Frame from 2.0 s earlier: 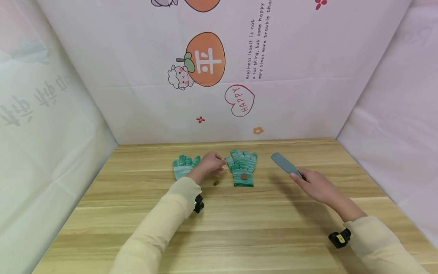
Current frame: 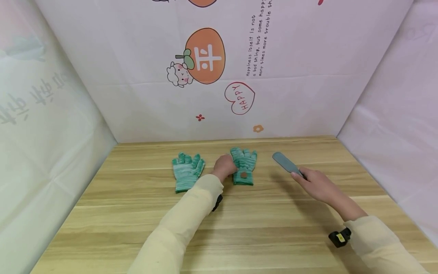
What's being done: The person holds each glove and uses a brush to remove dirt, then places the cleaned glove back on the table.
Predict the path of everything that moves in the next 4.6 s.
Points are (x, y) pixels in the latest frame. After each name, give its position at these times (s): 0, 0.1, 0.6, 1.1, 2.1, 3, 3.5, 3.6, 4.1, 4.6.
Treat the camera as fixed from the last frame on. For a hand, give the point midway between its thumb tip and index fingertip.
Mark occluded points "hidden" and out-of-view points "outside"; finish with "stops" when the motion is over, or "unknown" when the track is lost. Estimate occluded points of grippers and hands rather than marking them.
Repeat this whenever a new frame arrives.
green knit glove: (244, 166) (244, 166) (242, 166) (241, 166) (228, 159) (228, 168) (223, 168) (223, 168) (216, 169) (220, 171)
gray-blue handled brush: (291, 167) (290, 166) (290, 167) (287, 165) (269, 164) (238, 170) (233, 173) (233, 173) (241, 171) (229, 173)
left hand: (238, 167) (238, 167) (237, 168) (236, 164) (223, 157) (224, 165) (219, 165) (218, 165) (211, 167) (220, 168)
right hand: (301, 178) (301, 178) (300, 179) (298, 177) (280, 177) (249, 181) (245, 184) (246, 184) (252, 183) (241, 184)

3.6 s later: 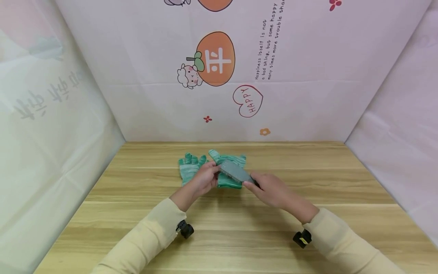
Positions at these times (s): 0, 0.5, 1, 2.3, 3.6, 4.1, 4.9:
green knit glove: (230, 169) (223, 171) (227, 172) (221, 172) (219, 171) stops
left hand: (225, 167) (218, 168) (227, 170) (217, 169) stops

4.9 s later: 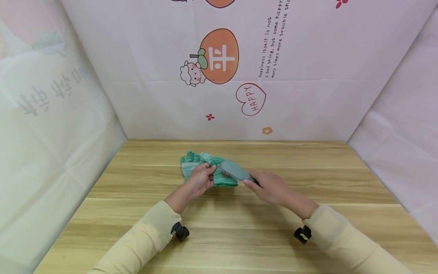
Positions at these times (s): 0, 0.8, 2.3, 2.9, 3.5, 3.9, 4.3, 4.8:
green knit glove: (220, 170) (221, 170) (221, 170) (227, 175) (223, 171) (221, 168) (220, 168) (224, 174)
gray-blue handled brush: (242, 174) (245, 170) (249, 175) (238, 170) (243, 173) (248, 173) (250, 171) (238, 170)
left hand: (217, 168) (217, 168) (217, 168) (227, 170) (218, 167) (217, 167) (216, 167) (222, 168)
right hand: (252, 185) (256, 181) (260, 186) (250, 182) (254, 184) (259, 184) (261, 183) (249, 182)

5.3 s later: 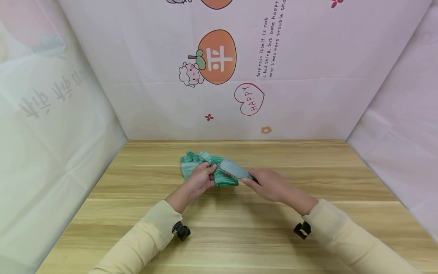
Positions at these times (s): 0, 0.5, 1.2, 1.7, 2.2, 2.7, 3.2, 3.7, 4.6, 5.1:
gray-blue handled brush: (240, 172) (245, 173) (240, 168) (237, 172) (245, 172) (250, 173) (237, 167) (241, 172) (251, 172) (240, 169)
right hand: (251, 183) (257, 184) (251, 180) (248, 182) (256, 184) (260, 184) (250, 179) (251, 182) (262, 182) (253, 180)

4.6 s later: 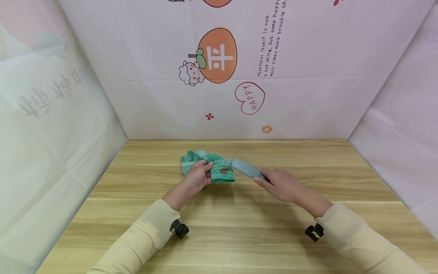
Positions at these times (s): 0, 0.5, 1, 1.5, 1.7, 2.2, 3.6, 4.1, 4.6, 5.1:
gray-blue handled brush: (252, 171) (241, 169) (244, 172) (247, 173) (247, 169) (238, 173) (242, 175) (242, 174) (246, 173) (249, 173)
right hand: (262, 182) (254, 180) (256, 183) (259, 183) (258, 180) (252, 184) (255, 186) (256, 185) (259, 184) (263, 183)

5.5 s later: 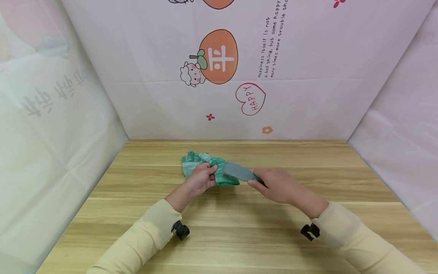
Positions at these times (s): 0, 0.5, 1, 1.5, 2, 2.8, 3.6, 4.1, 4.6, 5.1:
left hand: (217, 168) (216, 166) (219, 169) (221, 171) (218, 169) (223, 170) (223, 171) (221, 172) (222, 172) (226, 173)

